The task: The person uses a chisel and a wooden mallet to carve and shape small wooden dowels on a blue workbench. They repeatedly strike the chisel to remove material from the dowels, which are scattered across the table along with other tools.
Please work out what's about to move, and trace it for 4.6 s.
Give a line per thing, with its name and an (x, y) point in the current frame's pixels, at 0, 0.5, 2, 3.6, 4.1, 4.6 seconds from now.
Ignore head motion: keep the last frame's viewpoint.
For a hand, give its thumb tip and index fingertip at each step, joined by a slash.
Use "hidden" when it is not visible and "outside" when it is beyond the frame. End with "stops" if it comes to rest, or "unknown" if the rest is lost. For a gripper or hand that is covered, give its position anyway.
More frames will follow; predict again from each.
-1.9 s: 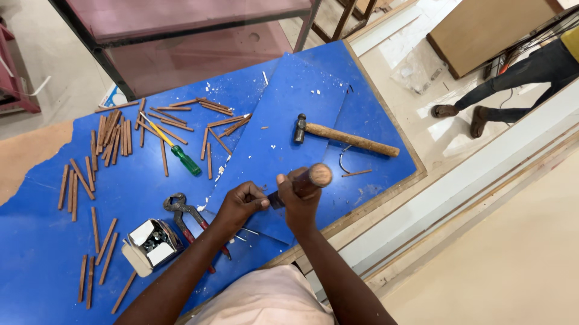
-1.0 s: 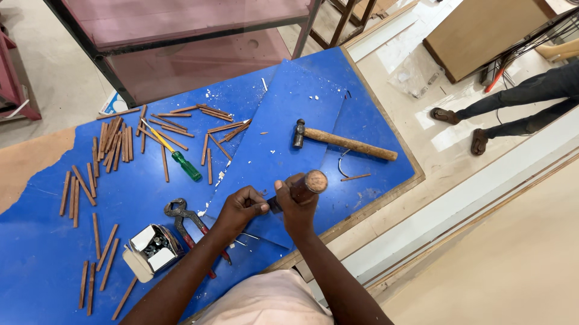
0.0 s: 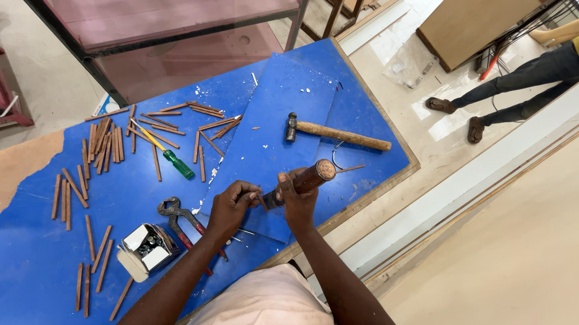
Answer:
wooden-handled chisel: (297, 185) (296, 183) (289, 180) (283, 183) (282, 181) (305, 171)
right hand: (281, 176)/(291, 179) (278, 171)/(290, 178) (272, 173)/(282, 175) (265, 177)/(271, 184) (265, 178)/(271, 180) (287, 162)/(295, 169)

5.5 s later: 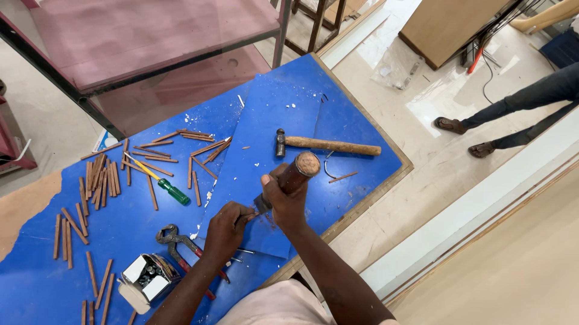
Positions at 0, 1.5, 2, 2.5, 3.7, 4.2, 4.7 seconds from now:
wooden-handled chisel: (287, 182) (273, 189) (282, 185) (282, 184) (281, 183) (277, 187) (286, 192)
small brown wooden dowel: (252, 216) (252, 214) (247, 210) (243, 206) (242, 206) (245, 205) (242, 200)
left hand: (251, 215)/(248, 213) (253, 212)/(250, 209) (252, 208)/(247, 207) (250, 207)/(246, 209) (253, 203)/(248, 206) (254, 204)/(250, 206) (243, 195)/(242, 195)
right hand: (265, 179)/(276, 185) (252, 188)/(260, 193) (265, 182)/(272, 186) (262, 178)/(271, 185) (260, 177)/(269, 184) (257, 182)/(267, 186) (269, 186)/(276, 190)

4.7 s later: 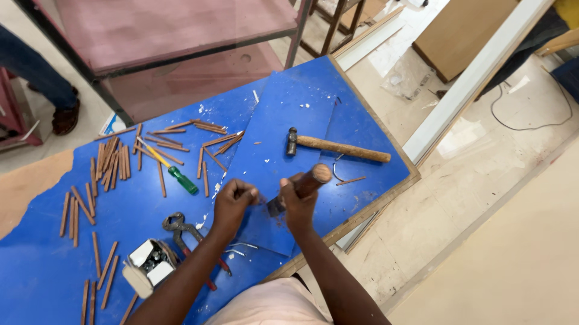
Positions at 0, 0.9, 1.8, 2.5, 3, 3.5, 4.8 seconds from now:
wooden-handled chisel: (299, 190) (306, 205) (308, 206) (313, 207) (317, 206) (316, 202) (317, 198)
small brown wooden dowel: (252, 194) (265, 188) stops
small brown wooden dowel: (110, 282) hidden (241, 228) (259, 218) (271, 211) stops
left hand: (255, 190)/(253, 190) (85, 269)/(78, 264) (238, 232)/(234, 229) (263, 215)/(270, 209) (277, 211)/(275, 200) (277, 211)/(277, 205) (277, 212)/(276, 207)
right hand: (282, 182)/(289, 186) (288, 196)/(291, 199) (287, 201)/(296, 201) (294, 198)/(300, 204) (298, 197)/(303, 203) (295, 191)/(303, 197) (297, 189)/(306, 196)

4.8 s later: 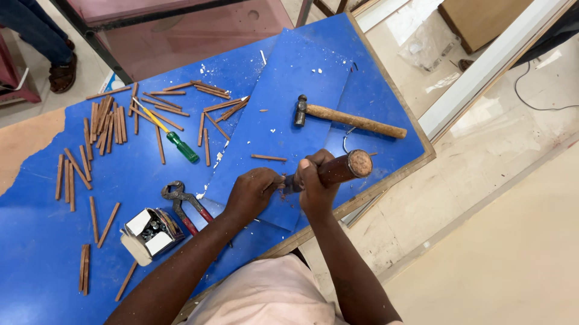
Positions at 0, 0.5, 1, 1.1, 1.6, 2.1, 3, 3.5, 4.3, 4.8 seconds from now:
wooden-handled chisel: (326, 173) (338, 178) (337, 175) (337, 171) (328, 172) (340, 177) (336, 178) (334, 176) (327, 177) (322, 174)
right hand: (305, 162)/(313, 171) (315, 168)/(322, 177) (316, 162)/(323, 172) (316, 158)/(324, 168) (304, 161)/(314, 170) (314, 166)/(324, 173) (313, 169)/(320, 176) (312, 166)/(320, 175) (302, 167)/(310, 174) (302, 163)/(310, 170)

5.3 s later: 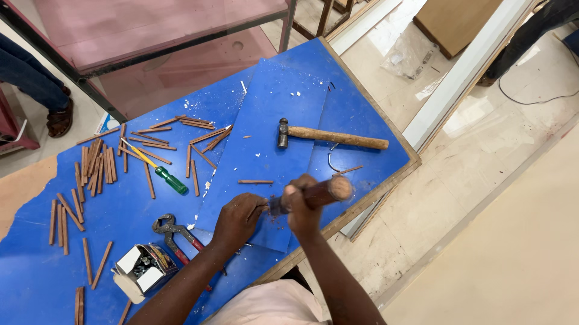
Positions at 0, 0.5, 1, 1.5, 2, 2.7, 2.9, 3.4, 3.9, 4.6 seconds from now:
wooden-handled chisel: (309, 197) (304, 199) (303, 197) (303, 197) (299, 197) (298, 192) (301, 191) (307, 191) (313, 194) (301, 191)
right hand: (291, 189)/(300, 196) (280, 193)/(290, 200) (280, 189)/(287, 196) (281, 190)/(289, 196) (278, 191)/(286, 197) (276, 187)/(283, 194) (281, 185)/(287, 192) (285, 183)/(294, 192) (289, 185)/(296, 193) (277, 186)/(286, 194)

